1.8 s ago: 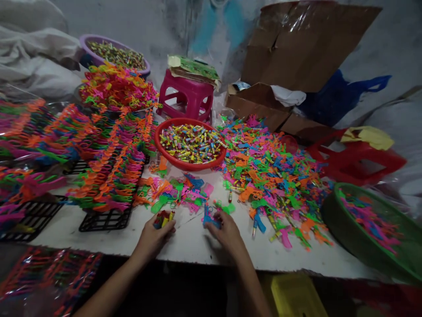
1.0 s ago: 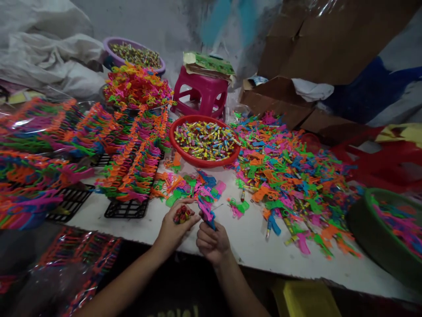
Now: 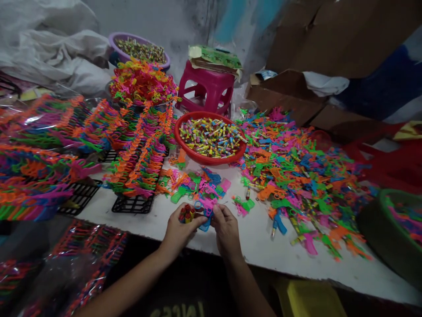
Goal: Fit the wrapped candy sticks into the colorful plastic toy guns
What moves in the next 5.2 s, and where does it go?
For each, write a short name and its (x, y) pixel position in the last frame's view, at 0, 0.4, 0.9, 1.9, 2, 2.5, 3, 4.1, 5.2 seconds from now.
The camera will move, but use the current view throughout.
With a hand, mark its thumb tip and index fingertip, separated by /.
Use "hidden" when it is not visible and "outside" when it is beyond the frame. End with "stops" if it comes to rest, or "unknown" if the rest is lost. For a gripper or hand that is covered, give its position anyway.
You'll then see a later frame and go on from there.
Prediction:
bunch of wrapped candy sticks: (187, 214) (191, 219) (191, 228) (198, 234) (200, 237) (203, 224) (197, 221) (191, 210) (193, 214)
blue toy gun: (207, 215) (207, 210) (212, 213) (217, 214) (218, 215) (219, 209) (212, 208) (207, 221) (218, 213)
left hand: (206, 215)/(199, 211) (205, 218)/(200, 219) (206, 226)/(200, 228) (209, 230)/(209, 233) (211, 232)/(213, 235) (213, 223)/(213, 221) (210, 220)/(205, 224) (207, 217)/(202, 216) (207, 217)/(202, 212)
right hand: (215, 207)/(211, 209) (219, 207)/(214, 209) (217, 216)/(217, 214) (220, 212)/(222, 215) (221, 212)/(223, 213) (220, 210)/(219, 206) (216, 208)/(215, 209) (214, 211)/(202, 210) (214, 207)/(216, 215)

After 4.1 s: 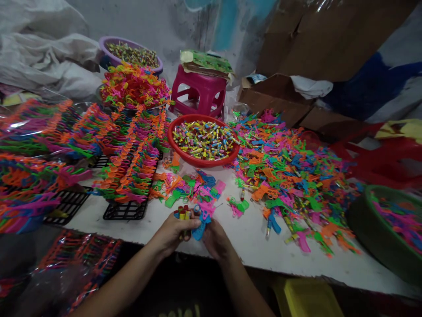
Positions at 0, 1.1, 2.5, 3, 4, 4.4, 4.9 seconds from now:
bunch of wrapped candy sticks: (185, 214) (188, 218) (192, 219) (190, 219) stops
blue toy gun: (201, 225) (212, 216) hidden hidden hidden hidden hidden
green toy gun: (240, 207) (240, 207) (229, 216) (212, 219) hidden hidden hidden
pink toy gun: (219, 188) (219, 188) (219, 188) (219, 188) (226, 197) (230, 202) (218, 207)
left hand: (201, 220)/(197, 219) (201, 220)/(197, 216) (204, 224)/(200, 217) (200, 221)/(199, 216) (196, 213)/(195, 212) (198, 216)/(197, 215) (203, 217)/(202, 211)
right hand: (209, 214)/(196, 214) (208, 210)/(210, 218) (226, 207)/(228, 213) (210, 207)/(210, 210) (224, 194)/(221, 184) (226, 204)/(232, 201) (217, 206)/(216, 215)

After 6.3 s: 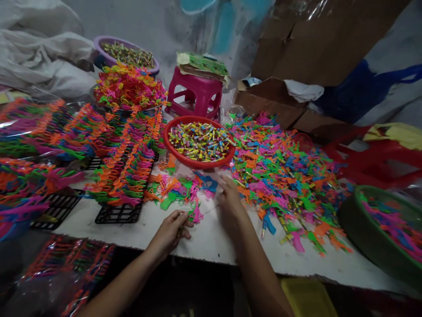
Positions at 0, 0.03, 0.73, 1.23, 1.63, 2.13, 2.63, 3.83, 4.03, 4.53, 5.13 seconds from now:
bunch of wrapped candy sticks: hidden hidden (186, 219) (185, 224) (187, 227) hidden hidden hidden hidden hidden hidden
blue toy gun: (212, 187) (212, 187) (201, 207) (201, 212) (203, 214) hidden hidden hidden hidden hidden hidden
blue toy gun: (205, 179) (205, 179) (205, 179) (205, 179) (205, 179) (205, 179) (210, 192) (255, 170) hidden hidden hidden
left hand: (188, 212)/(187, 216) (189, 212)/(188, 216) (192, 217)/(194, 211) (193, 224)/(192, 214) (195, 227)/(199, 218) (181, 225)/(176, 207) (188, 217)/(186, 208) (192, 222)/(192, 204) (191, 226)/(193, 210) (193, 219)/(199, 206) (179, 206)/(184, 197)
right hand: (227, 190)/(222, 181) (219, 193)/(213, 183) (205, 211)/(204, 213) (201, 217)/(199, 221) (199, 222)/(198, 225) (227, 178)/(225, 173) (207, 192)/(209, 193) (254, 173)/(263, 173) (248, 152)/(250, 149) (205, 147)/(207, 146) (216, 166)/(209, 172)

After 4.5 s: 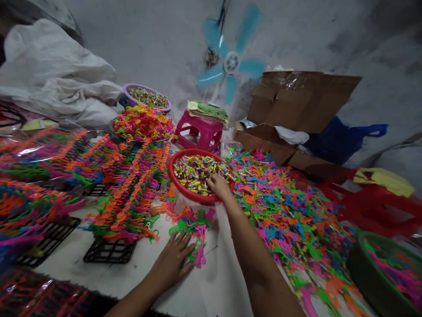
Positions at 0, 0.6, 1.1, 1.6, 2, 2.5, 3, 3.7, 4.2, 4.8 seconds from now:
bunch of wrapped candy sticks: hidden (217, 216) (184, 272) (196, 264) (182, 261) (176, 259) (180, 259) (176, 254) (168, 254) (173, 256)
left hand: (190, 262)/(198, 245) (179, 244)/(184, 233) (196, 287)/(197, 274) (192, 282)/(188, 237) (179, 249)/(184, 246) (190, 267)/(191, 265) (191, 274)/(189, 260) (189, 255)/(188, 251) (184, 256)/(181, 254) (184, 260)/(181, 247)
right hand: (208, 179)/(209, 178) (218, 203)/(211, 208) (183, 259)/(184, 263) (199, 240)/(192, 254) (191, 246)/(187, 254) (211, 235)/(201, 244) (227, 228)/(228, 228) (193, 261)/(188, 257) (225, 230)/(225, 228) (199, 250)/(206, 254)

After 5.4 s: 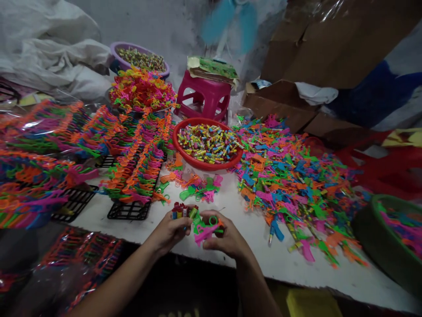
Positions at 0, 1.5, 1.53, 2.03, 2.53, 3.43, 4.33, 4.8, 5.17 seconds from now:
bunch of wrapped candy sticks: (181, 212) (181, 214) (180, 214) (179, 214) (185, 216) (187, 219) (177, 214) (181, 215) (184, 218)
green toy gun: (207, 229) (267, 184) (267, 183) hidden hidden hidden hidden hidden hidden
green toy gun: (210, 185) (210, 185) (210, 185) hidden hidden (213, 206) hidden hidden hidden
pink toy gun: (218, 181) (218, 181) (218, 181) (218, 181) (218, 181) (218, 181) (218, 181) (225, 194) (206, 214)
left hand: (192, 220)/(195, 209) (194, 217)/(193, 211) (194, 217)/(192, 211) (192, 216)/(187, 215) (198, 219)/(197, 215) (199, 219)/(197, 212) (191, 214)/(189, 210) (193, 217)/(189, 212) (198, 218)/(195, 211)
right hand: (203, 249)/(199, 217) (264, 179)/(262, 182) (264, 178)/(264, 179) (215, 192)/(212, 185) unknown

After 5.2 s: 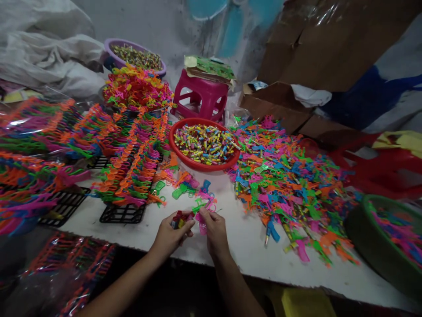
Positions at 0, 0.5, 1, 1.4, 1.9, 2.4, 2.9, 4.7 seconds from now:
pink toy gun: (203, 217) (205, 212) (263, 180) hidden hidden hidden hidden hidden
blue toy gun: (205, 188) (205, 188) (205, 188) (205, 186) (204, 226) (206, 202) (195, 210) hidden
left hand: (194, 220)/(192, 213) (198, 223)/(195, 217) (193, 222)/(189, 213) (191, 218)/(189, 214) (186, 215)/(183, 212) (188, 217)/(185, 213) (190, 220)/(190, 215) unknown
right hand: (201, 209)/(197, 216) (203, 209)/(202, 221) (265, 178)/(256, 180) (208, 200)/(203, 189) (210, 225)/(201, 218) (206, 209)/(204, 216) (197, 215)/(197, 227) unknown

